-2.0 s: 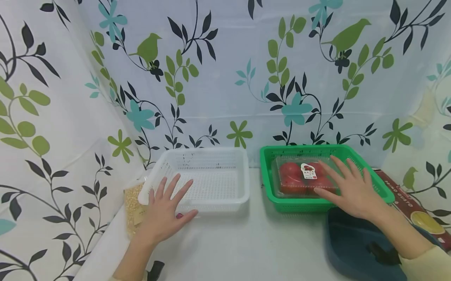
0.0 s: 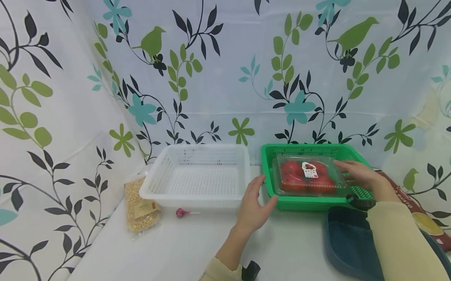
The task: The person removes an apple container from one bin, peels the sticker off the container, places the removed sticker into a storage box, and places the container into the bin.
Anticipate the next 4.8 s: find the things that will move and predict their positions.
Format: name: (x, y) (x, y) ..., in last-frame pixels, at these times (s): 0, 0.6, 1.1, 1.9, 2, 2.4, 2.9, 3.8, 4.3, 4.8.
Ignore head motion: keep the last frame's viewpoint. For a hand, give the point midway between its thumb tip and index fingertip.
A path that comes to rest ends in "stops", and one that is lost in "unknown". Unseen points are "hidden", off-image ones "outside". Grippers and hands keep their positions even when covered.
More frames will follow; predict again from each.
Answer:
clear plastic container of red fruit: (308, 176) (308, 176) (309, 175) (308, 174) (308, 173) (308, 172) (310, 172) (317, 165) stops
white sticker with red fruit picture: (310, 170) (310, 170) (310, 170) (307, 168) (307, 167) (306, 166) (308, 166) (315, 156) stops
right hand: (332, 163) (331, 170) (331, 171) (332, 164) (331, 164) (329, 164) (330, 163) (337, 156) stops

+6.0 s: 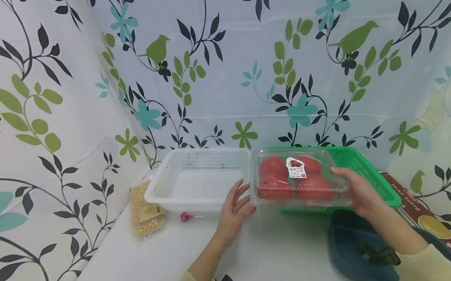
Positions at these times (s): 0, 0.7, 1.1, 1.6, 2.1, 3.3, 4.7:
clear plastic container of red fruit: (299, 178) (276, 197) (267, 205) (263, 217) (262, 231) (261, 243) (259, 242)
white sticker with red fruit picture: (296, 168) (273, 187) (263, 194) (260, 205) (260, 221) (260, 232) (259, 232)
left hand: (244, 190) (222, 191) (215, 197) (210, 208) (211, 223) (217, 233) (216, 222)
right hand: (327, 169) (306, 186) (297, 193) (295, 201) (295, 212) (288, 230) (297, 209)

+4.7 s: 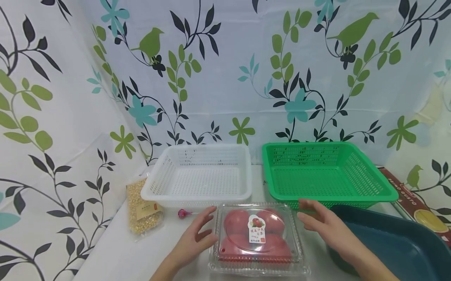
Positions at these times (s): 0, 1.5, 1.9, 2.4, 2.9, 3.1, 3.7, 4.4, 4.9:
left hand: (213, 220) (223, 220) stops
right hand: (294, 206) (251, 208) (249, 214) (249, 218) (251, 219) (251, 219) (251, 217) (252, 216) (254, 215)

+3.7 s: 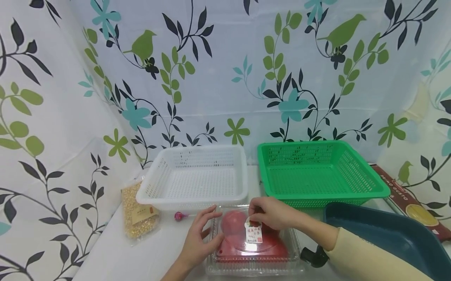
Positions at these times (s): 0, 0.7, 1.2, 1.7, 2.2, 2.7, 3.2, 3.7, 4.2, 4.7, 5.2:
white sticker with red fruit picture: (254, 229) (254, 229) (255, 228) (255, 228) (256, 228) (258, 228) (258, 218) (272, 215) (296, 212) (327, 216) (343, 225)
right hand: (247, 217) (248, 216) (250, 215) (251, 215) (252, 214) (253, 210) (255, 205) (265, 202) (290, 199) (321, 203) (339, 212)

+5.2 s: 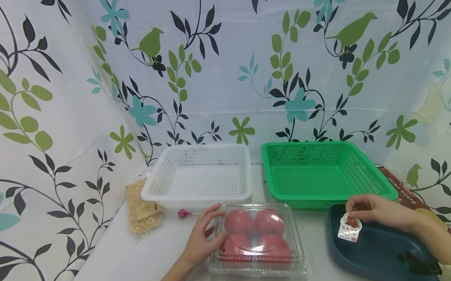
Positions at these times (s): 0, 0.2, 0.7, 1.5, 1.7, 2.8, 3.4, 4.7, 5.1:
white sticker with red fruit picture: (350, 227) (354, 234) (357, 244) stops
left hand: (223, 222) (223, 222) (223, 222) (223, 222) (223, 222) (223, 222) (222, 221) (214, 218) (214, 224)
right hand: (345, 214) (348, 219) (350, 230) (349, 226) (351, 224) (313, 205) (293, 211) (288, 219) (286, 221)

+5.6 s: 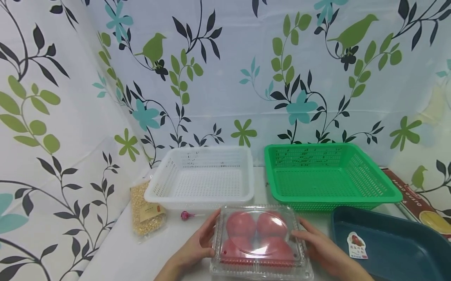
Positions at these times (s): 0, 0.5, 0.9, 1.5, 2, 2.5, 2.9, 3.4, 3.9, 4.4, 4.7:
clear plastic container of red fruit: (259, 241) (259, 241) (259, 242) (258, 239) (256, 237) (255, 229) (256, 230) (255, 226) (254, 217) (248, 206) (245, 196)
left hand: (215, 226) (215, 225) (214, 226) (211, 223) (207, 220) (205, 215) (205, 214) (205, 210) (201, 207) (190, 209) (182, 209)
right hand: (290, 222) (289, 221) (289, 223) (293, 223) (292, 221) (293, 216) (293, 220) (293, 215) (291, 206) (284, 195) (279, 188)

